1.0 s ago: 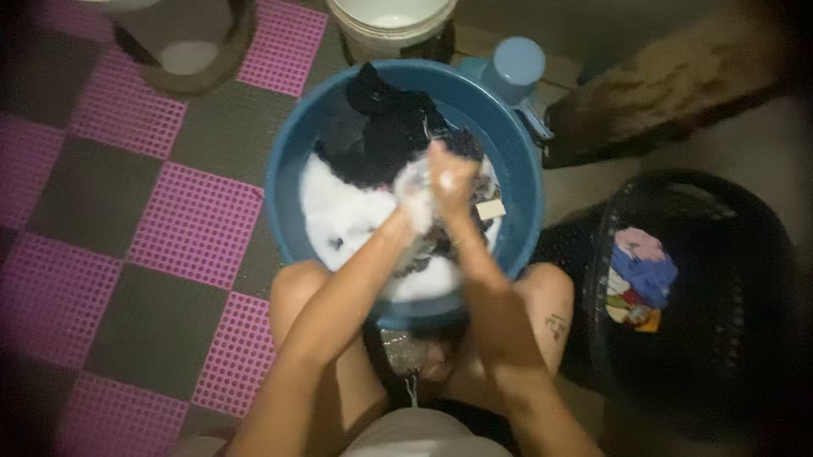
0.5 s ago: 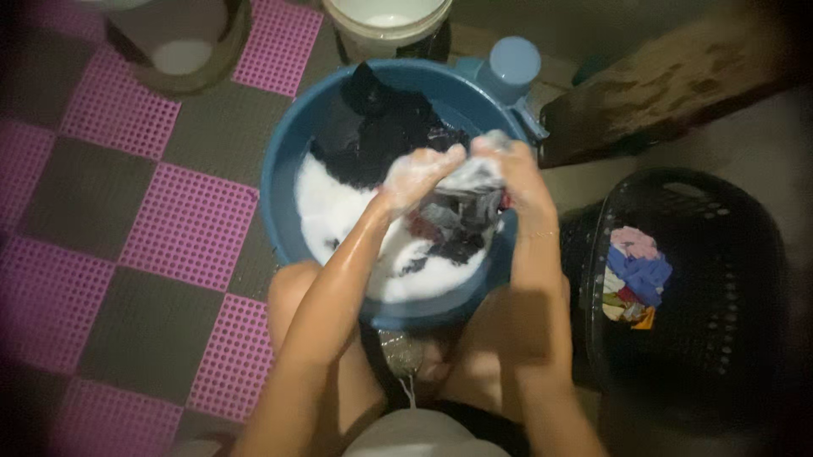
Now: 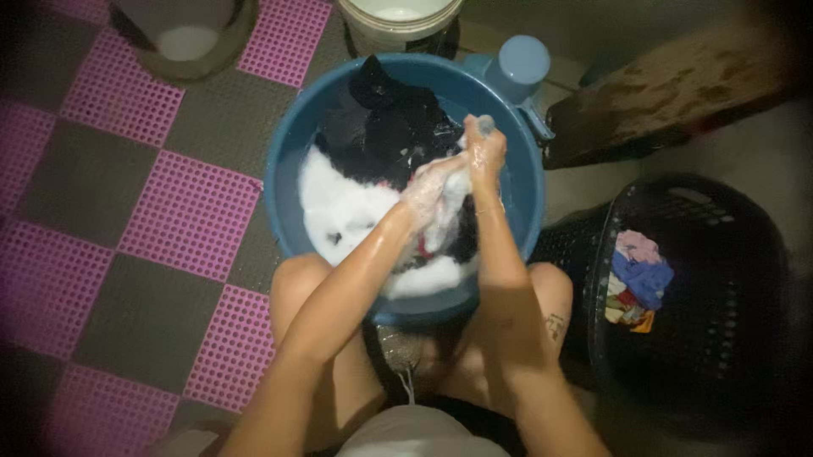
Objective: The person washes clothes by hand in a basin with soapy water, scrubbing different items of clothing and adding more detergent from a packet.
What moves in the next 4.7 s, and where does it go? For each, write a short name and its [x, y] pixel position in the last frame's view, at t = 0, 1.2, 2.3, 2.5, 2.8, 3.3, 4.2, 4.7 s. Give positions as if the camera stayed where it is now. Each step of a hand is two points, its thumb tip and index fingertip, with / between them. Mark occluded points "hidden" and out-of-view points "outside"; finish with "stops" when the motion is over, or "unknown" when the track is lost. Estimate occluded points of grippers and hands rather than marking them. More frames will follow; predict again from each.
grey garment with dark red trim: [450, 203] [452, 203] [466, 197] [459, 181] [455, 205] [474, 201] [464, 175] [639, 223]
left hand: [461, 157]/[469, 160] [466, 155]/[461, 155] [458, 156]/[444, 162] [448, 134]/[466, 145] [460, 148]/[453, 161] [477, 165]/[489, 163] [453, 157]/[449, 167] [631, 201]/[623, 170]
right hand: [469, 121]/[469, 135] [453, 180]/[453, 178] [490, 157]/[484, 163] [482, 155]/[469, 156] [505, 121]/[497, 136] [519, 185]/[490, 170] [492, 144]/[480, 152] [704, 209]/[712, 214]

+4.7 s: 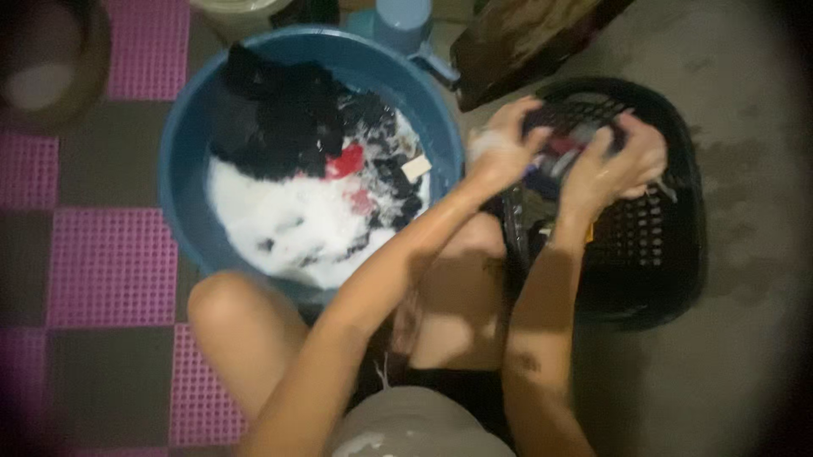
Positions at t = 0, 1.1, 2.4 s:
grey garment with dark red trim: [572, 150] [570, 214] [570, 214]
pinkish-red garment: [349, 173] [347, 162] [275, 173]
left hand: [547, 132]/[534, 102] [357, 176]/[350, 182] [302, 116]/[308, 117]
right hand: [608, 127]/[616, 131] [367, 170]/[366, 166] [281, 240]/[278, 229]

